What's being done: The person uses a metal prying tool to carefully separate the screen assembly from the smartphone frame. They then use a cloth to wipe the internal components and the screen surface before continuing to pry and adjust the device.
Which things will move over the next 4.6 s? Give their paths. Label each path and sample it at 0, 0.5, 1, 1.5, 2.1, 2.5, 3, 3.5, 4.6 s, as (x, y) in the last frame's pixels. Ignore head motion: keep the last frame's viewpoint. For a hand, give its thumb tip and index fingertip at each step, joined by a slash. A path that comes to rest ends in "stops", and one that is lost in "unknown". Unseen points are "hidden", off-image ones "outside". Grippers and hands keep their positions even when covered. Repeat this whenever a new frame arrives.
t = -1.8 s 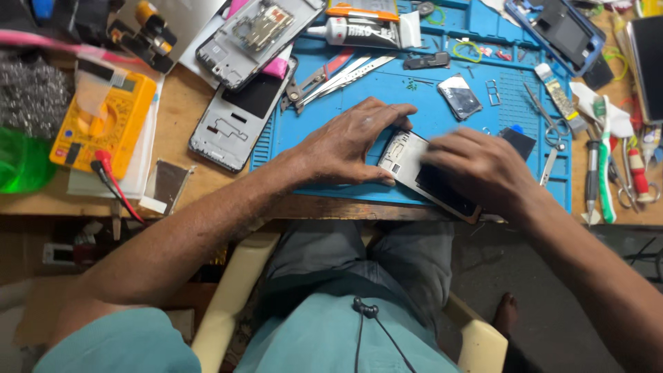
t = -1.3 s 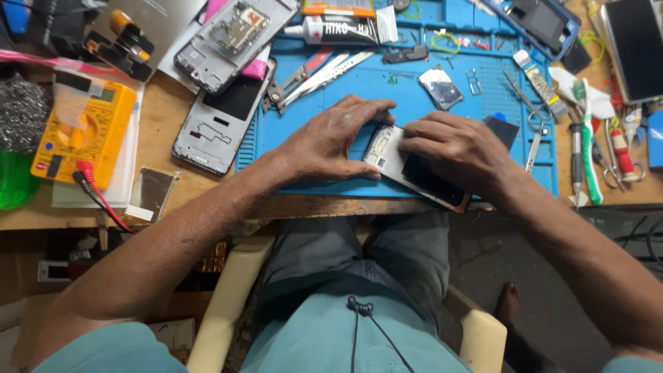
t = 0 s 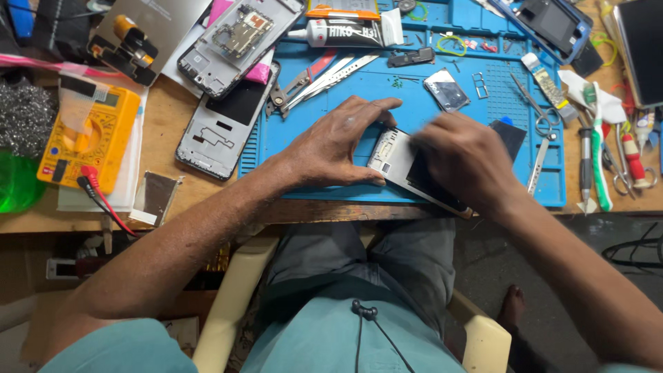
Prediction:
small grey wiping cloth: hidden hidden (421, 138) (429, 141) (440, 144) (434, 142) (407, 133) (429, 138) (420, 142)
right hand: (432, 151)/(422, 141) (417, 137)/(417, 131) (422, 142)/(424, 136) (424, 146)/(427, 141) (427, 144)/(429, 138) (425, 142)/(427, 138) (413, 136)/(416, 132) (416, 136)/(417, 131) (407, 140)/(411, 138)

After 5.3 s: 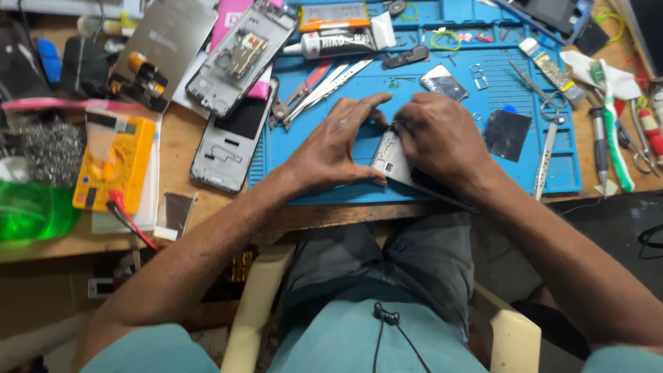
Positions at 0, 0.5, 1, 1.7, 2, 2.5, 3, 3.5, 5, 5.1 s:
small grey wiping cloth: (398, 125) (413, 128) (416, 131) (427, 137) (462, 159) (434, 150) (429, 150) (491, 171) hidden (476, 183)
left hand: (382, 187)/(388, 95) (383, 186)/(390, 96) (384, 185)/(392, 97) (383, 187)/(394, 97) (381, 190)/(391, 102) (379, 192)/(390, 104) (378, 193)/(388, 107) (381, 193)/(390, 102) (381, 189)/(390, 107) (382, 190)/(390, 108)
right hand: (404, 130)/(408, 128) (406, 130)/(408, 125) (406, 129)/(408, 124) (430, 143)/(431, 139) (458, 159)/(460, 154) (448, 156)/(448, 152) (447, 161)/(448, 158) (486, 173)/(486, 158) (456, 172)/(454, 167) (478, 186)/(472, 175)

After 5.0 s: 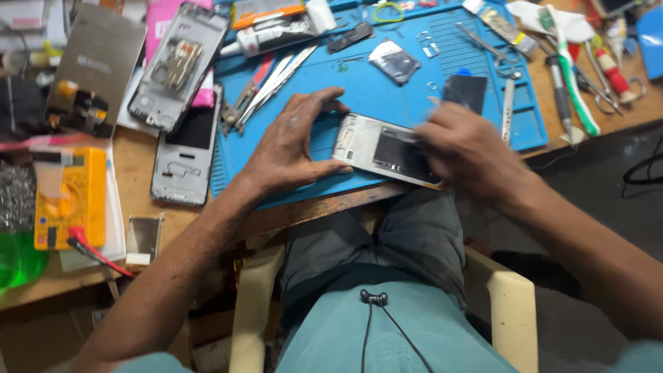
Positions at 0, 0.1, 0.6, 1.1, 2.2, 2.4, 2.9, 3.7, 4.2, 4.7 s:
small grey wiping cloth: hidden (444, 149) (428, 143) (416, 132) (369, 105) (359, 102) (479, 37) (474, 49) stops
metal tweezers: (508, 110) (508, 110) (508, 110) (508, 110) (508, 110) (508, 110) (508, 110) (527, 139) (500, 153) (530, 171)
left hand: (349, 173)/(341, 89) (351, 173)/(342, 90) (350, 173)/(343, 90) (352, 170)/(343, 89) (355, 174)/(341, 84) (355, 173)/(341, 96) (348, 151)/(335, 94) (351, 106)/(340, 105) (353, 102)/(340, 103) (350, 153)/(344, 152)
right hand: (421, 143)/(418, 138) (445, 153)/(438, 142) (424, 142)/(417, 131) (418, 138)/(413, 127) (367, 108)/(369, 102) (356, 106)/(354, 100) (506, 70)/(493, 38) (527, 137)/(544, 103) (500, 154)/(509, 127) (507, 176)/(525, 153)

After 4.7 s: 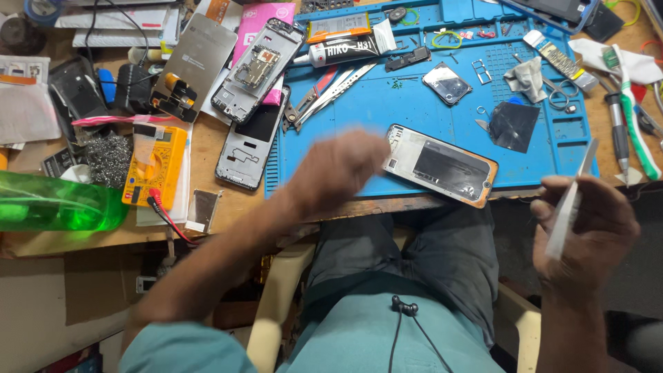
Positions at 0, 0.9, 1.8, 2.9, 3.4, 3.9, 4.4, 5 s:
silver smartphone frame with orange edge: (439, 166) (426, 166) (422, 146) (425, 145) stops
metal tweezers: (571, 202) (621, 237) (574, 233) (401, 153) (394, 142) stops
left hand: (390, 161)/(385, 159) (383, 188)/(383, 106) (388, 184)/(370, 115) (384, 186)/(349, 109) (385, 185)/(350, 113) (386, 187)/(353, 116) (385, 185)/(352, 118) (385, 186)/(351, 121)
right hand: (546, 206)/(569, 185) (588, 234)/(599, 194) (569, 229)/(544, 208) (392, 142)/(392, 129) (390, 140)/(391, 126) (390, 141)/(389, 127) (387, 142)/(384, 126) (392, 140)/(390, 126)

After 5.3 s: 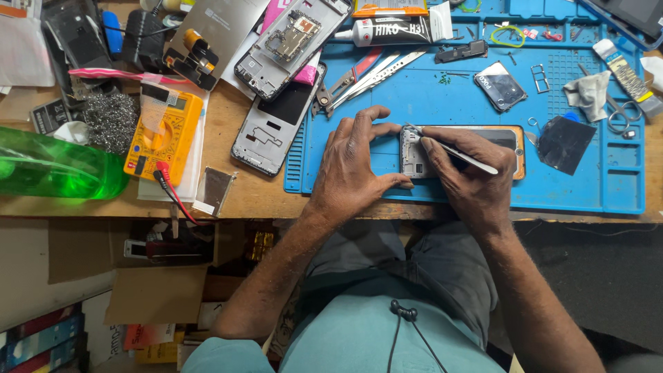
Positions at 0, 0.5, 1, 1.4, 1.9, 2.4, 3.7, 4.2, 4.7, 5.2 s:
silver smartphone frame with orange edge: (462, 152) (461, 153) (462, 153) (463, 154) (463, 153) (463, 153) (462, 154) (472, 165) stops
metal tweezers: (456, 151) (458, 156) (457, 155) (454, 152) (455, 157) (459, 155) (459, 153) (498, 169) (487, 174) (484, 174)
phone display panel with flex cable: (214, 35) (214, 35) (214, 35) (214, 35) (214, 35) (214, 35) (214, 35) (214, 35) (232, 14) outside
left hand: (411, 188)/(385, 113) (412, 187)/(384, 115) (412, 188)/(384, 110) (411, 185)/(392, 124) (409, 189)/(400, 151) (409, 188)/(399, 150) (411, 190)/(399, 149) (321, 126)/(299, 91) (223, 73)/(187, 12) (318, 32)/(401, 4)
right hand: (427, 143)/(427, 128) (428, 148)/(426, 136) (428, 147)/(426, 135) (427, 145)/(425, 129) (426, 150)/(424, 134) (426, 150)/(425, 135) (427, 149)/(426, 132) (472, 152)/(474, 142) (467, 164)/(472, 153) (460, 164)/(464, 148)

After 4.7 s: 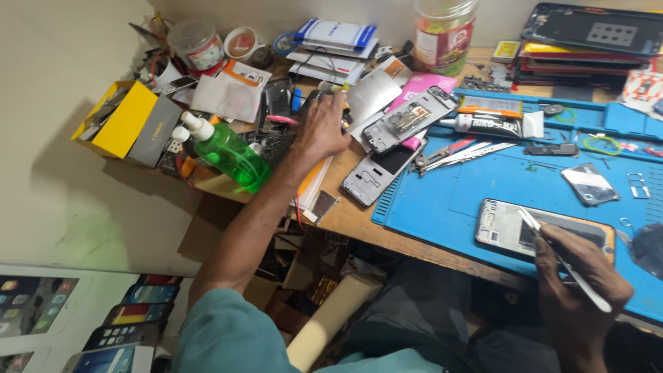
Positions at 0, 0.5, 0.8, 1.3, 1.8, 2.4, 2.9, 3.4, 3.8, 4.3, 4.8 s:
metal tweezers: (565, 261) (558, 256) (551, 252) (539, 244) (545, 250) (588, 256) (562, 354) outside (535, 362) (651, 343) outside
phone display panel with flex cable: (368, 98) (512, 77) outside outside outside hidden hidden hidden hidden hidden hidden
left hand: (347, 134)/(339, 94) (420, 109)/(482, 102) outside outside outside outside (495, 300)/(503, 290) (398, 246)/(395, 244) (466, 308)/(472, 303) (402, 219)/(395, 214) (389, 208)/(384, 200)
right hand: (542, 246)/(549, 237) (532, 241)/(538, 227) (524, 244)/(532, 230) (520, 235)/(528, 222) (524, 241)/(534, 231) (563, 241)/(561, 227) (543, 342)/(545, 323) outside/(657, 337) (504, 344)/(497, 325) (626, 323)/(620, 304) outside/(652, 303)

